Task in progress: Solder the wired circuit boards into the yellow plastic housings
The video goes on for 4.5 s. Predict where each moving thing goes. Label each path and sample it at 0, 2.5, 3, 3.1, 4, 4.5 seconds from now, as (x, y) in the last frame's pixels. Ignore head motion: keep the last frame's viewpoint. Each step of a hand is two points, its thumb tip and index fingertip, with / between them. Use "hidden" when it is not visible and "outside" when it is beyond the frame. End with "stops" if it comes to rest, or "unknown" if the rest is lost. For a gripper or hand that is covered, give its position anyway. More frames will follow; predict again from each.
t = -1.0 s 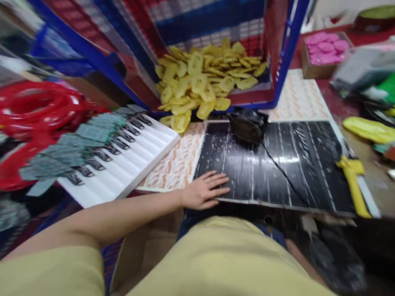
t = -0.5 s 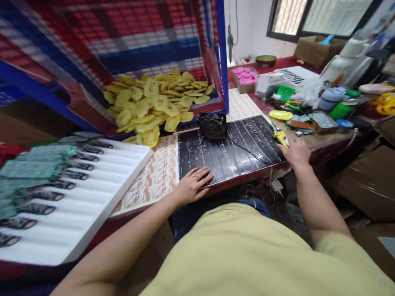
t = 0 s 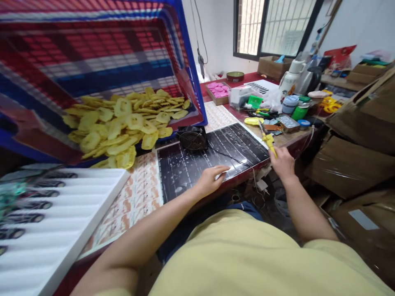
yellow soldering gun: (269, 141) hidden hidden hidden (192, 151) (199, 155)
yellow plastic housing: hidden hidden (170, 160) (192, 160) (191, 157) (195, 176)
yellow plastic housing: hidden hidden (155, 164) (162, 167) (173, 184) (177, 180)
yellow plastic housing: (125, 158) (125, 158) (159, 147) (172, 149) stops

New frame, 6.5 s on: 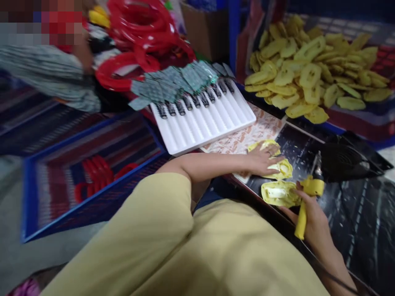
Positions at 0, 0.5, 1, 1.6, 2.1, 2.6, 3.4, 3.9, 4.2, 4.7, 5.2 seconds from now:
yellow soldering gun: (310, 189) (332, 194) (314, 184) (305, 177) (302, 181) (354, 232) (306, 217) (309, 216) (321, 219) (310, 217) (312, 219)
yellow plastic housing: (281, 194) (275, 190) (275, 190) (274, 185) stops
yellow plastic housing: (263, 149) (271, 144) stops
green wired circuit board: hidden hidden (203, 70) (238, 145) (253, 181) hidden hidden hidden hidden hidden hidden
left hand: (276, 169)/(283, 156) (223, 93)/(224, 88) (212, 73)/(209, 81) (261, 142)/(259, 139) (267, 172)/(270, 174) (270, 175)/(264, 175) (266, 177)/(264, 179) stops
right hand: (282, 201)/(291, 186) (297, 204)/(302, 188) (291, 194)/(297, 178) (281, 196)/(287, 183) (274, 187)/(286, 182) (352, 248)/(377, 235) (301, 226)/(309, 231) (305, 224)/(312, 229) (313, 232)/(316, 230) (304, 224)/(315, 233) unknown

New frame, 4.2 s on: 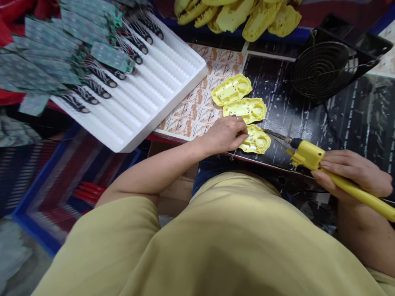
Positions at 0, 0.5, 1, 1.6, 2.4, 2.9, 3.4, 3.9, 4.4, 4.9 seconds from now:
yellow soldering gun: (309, 155) (295, 158) (298, 160) (302, 161) (293, 164) (305, 149) (285, 113) (282, 105) (270, 90) (297, 97)
yellow plastic housing: (245, 110) (245, 110) (245, 110) (245, 110) (245, 110) (245, 110) (256, 115) (243, 113) (248, 115) (255, 119)
green wired circuit board: (112, 57) (112, 57) (112, 57) (112, 57) (112, 57) (112, 57) (112, 57) (90, 42) hidden hidden
left hand: (243, 134)/(243, 136) (242, 134)/(243, 137) (242, 134)/(242, 137) (242, 134)/(244, 135) (243, 139)/(241, 142) (244, 141)/(243, 142) (251, 123)/(253, 103) (148, 55)/(136, 55) outside/(75, 5) (242, 111)/(245, 114)
right hand: (302, 172)/(305, 169) (290, 168)/(303, 172) unknown

